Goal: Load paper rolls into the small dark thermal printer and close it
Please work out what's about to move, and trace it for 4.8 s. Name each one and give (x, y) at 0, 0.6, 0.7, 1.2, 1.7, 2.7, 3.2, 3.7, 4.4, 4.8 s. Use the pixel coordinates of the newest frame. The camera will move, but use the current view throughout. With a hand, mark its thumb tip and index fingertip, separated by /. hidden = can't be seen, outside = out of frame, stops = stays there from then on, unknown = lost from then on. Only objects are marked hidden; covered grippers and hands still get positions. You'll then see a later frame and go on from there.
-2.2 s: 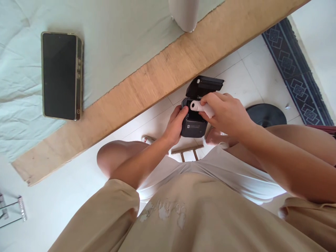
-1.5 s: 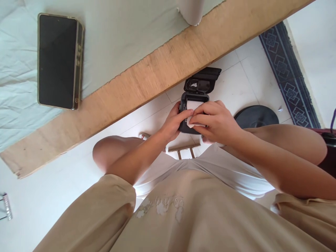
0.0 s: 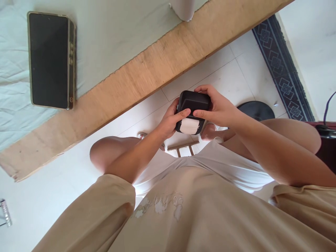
small dark thermal printer: (193, 112) (191, 111) (190, 110) (193, 110) (190, 109) (192, 113) (194, 113) (190, 111) (191, 106) (201, 113)
thick white paper roll: (190, 126) (189, 122) (190, 118) (194, 112) (232, 86) (118, 18) stops
thin paper roll with wide black core: (183, 9) (183, 9) (183, 9) (183, 9) (183, 9) (183, 9) outside (201, 99) (193, 108) (201, 116)
left hand: (195, 106)/(188, 99) (178, 96)/(184, 100) (179, 95)/(184, 102) (190, 99)/(189, 103) (185, 96)/(187, 102) (190, 101)/(189, 106) (190, 100)/(190, 104) (187, 97)/(187, 103) (194, 111)/(186, 100) (201, 122)/(195, 104)
right hand: (192, 113)/(191, 93) (195, 114)/(193, 94) (198, 105)/(198, 94) (197, 110)/(196, 109) (229, 80)/(217, 85) outside unknown

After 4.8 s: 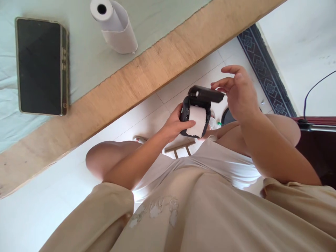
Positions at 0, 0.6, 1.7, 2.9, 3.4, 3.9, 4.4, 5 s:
small dark thermal printer: (196, 113) (189, 110) (191, 113) (189, 112) (190, 112) (189, 113) (188, 119) (188, 113)
thin paper roll with wide black core: (197, 117) (190, 123) (189, 123) (206, 101) (239, 37) (167, 11) stops
left hand: (197, 123)/(190, 106) (189, 102)/(185, 99) (179, 96)/(183, 103) (190, 99)/(184, 106) (190, 99)/(185, 105) (189, 101)/(185, 106) (189, 102)/(186, 107) (186, 102)/(184, 106)
right hand: (229, 76)/(213, 77) (191, 108)/(191, 94) (193, 120)/(190, 97) (205, 104)/(202, 96) (213, 60)/(222, 34) (184, 7)/outside (116, 41)/(117, 20) unknown

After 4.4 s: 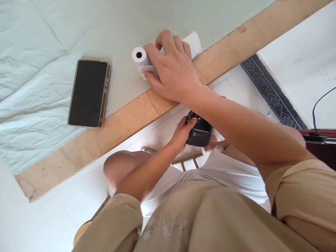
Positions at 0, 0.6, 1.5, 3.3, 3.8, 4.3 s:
small dark thermal printer: (200, 130) (200, 125) (199, 119) hidden hidden (207, 124)
thick white paper roll: (145, 63) (264, 25) (204, 119) hidden hidden (206, 136)
smartphone in clear case: (89, 93) (89, 93) (89, 93) (99, 85) (107, 96) (107, 91)
left hand: (201, 115)/(196, 119) (198, 115)/(195, 118) (199, 112)/(193, 115) (105, 95)/(87, 74) (113, 99)/(91, 78) (111, 109)/(76, 84)
right hand: (145, 71)/(146, 57) (254, 26)/outside (208, 125)/(203, 126) unknown

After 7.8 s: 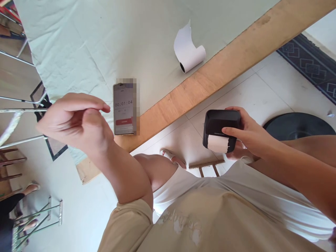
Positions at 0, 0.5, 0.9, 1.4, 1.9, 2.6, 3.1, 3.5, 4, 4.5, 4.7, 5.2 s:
small dark thermal printer: hidden hidden hidden (216, 128) (215, 127) (218, 129) (215, 127) (218, 128) (214, 127) (212, 135) (211, 132) (214, 125)
thick white paper roll: hidden hidden hidden (213, 141) (211, 136) (218, 135) (239, 113) (252, 27) (244, 25) (236, 24) stops
thin paper roll with wide black core: (193, 59) (193, 59) (193, 59) (193, 59) (193, 59) (193, 59) (193, 59) (193, 59) (193, 59) (223, 92) (225, 125) (226, 126)
left hand: (99, 110)/(108, 107) (215, 141)/(208, 152) (201, 115)/(205, 121) (203, 110)/(213, 119) (206, 113)/(210, 122) (219, 123)/(214, 123) (214, 119)/(209, 123) (214, 120)/(211, 124) (210, 118)/(209, 122) (210, 121)/(209, 123) (212, 121)/(209, 123) (214, 117)/(210, 121)

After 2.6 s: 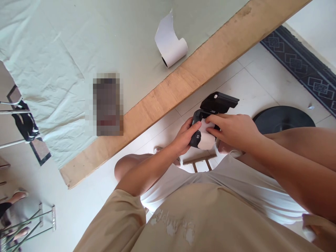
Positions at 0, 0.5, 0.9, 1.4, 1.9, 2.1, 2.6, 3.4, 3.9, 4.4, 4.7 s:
small dark thermal printer: (205, 126) (202, 124) (204, 125) (201, 124) (199, 132) (198, 129) (202, 122) (202, 122) (202, 123) stops
thick white paper roll: (206, 132) (224, 109) (231, 17) (223, 15) (214, 13) stops
thin paper roll with wide black core: (174, 52) (174, 52) (174, 52) (174, 52) (199, 88) (208, 122) (211, 122) (207, 117) (205, 120) (202, 125) (205, 128)
left hand: (205, 119)/(202, 120) (199, 116)/(197, 120) (199, 117)/(199, 121) (195, 115)/(197, 119) (196, 118)/(196, 120) (197, 118)/(197, 120) (200, 113)/(198, 118) (198, 113)/(196, 119) (199, 115)/(197, 119) (203, 127)/(196, 118) (205, 131)/(197, 118)
right hand: (209, 126)/(209, 126) (223, 109)/(216, 104) (218, 37)/(217, 14) (190, 52)/(174, 33) (202, 96)/(184, 73) (205, 129)/(195, 114) (205, 126)/(196, 110) (209, 121)/(202, 113) (206, 118)/(206, 121) (207, 123)/(206, 126) (222, 100)/(224, 85)

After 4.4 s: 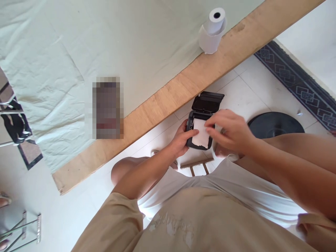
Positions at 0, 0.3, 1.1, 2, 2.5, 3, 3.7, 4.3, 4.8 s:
thick white paper roll: (213, 30) (213, 30) (213, 30) (213, 30) (213, 30) (213, 30) (213, 30) (213, 30) (197, 19)
thin paper roll with wide black core: (201, 130) (203, 132) (198, 143) (198, 142) (202, 129) (203, 131) (217, 97) (154, 77) (154, 77)
left hand: (202, 131)/(194, 122) (203, 135)/(196, 122) (200, 131)/(196, 122) (188, 115)/(197, 122) (193, 116)/(196, 124) (196, 118)/(196, 125) (186, 115)/(195, 124) (185, 116)/(194, 125) (184, 119)/(195, 124)
right hand: (205, 127)/(205, 130) (220, 106)/(222, 92) (198, 129)/(197, 113) (203, 132)/(198, 117) (215, 111)/(211, 117) (207, 129)/(202, 125) (200, 107)/(199, 97) (163, 58)/(148, 33) (192, 21)/(198, 13)

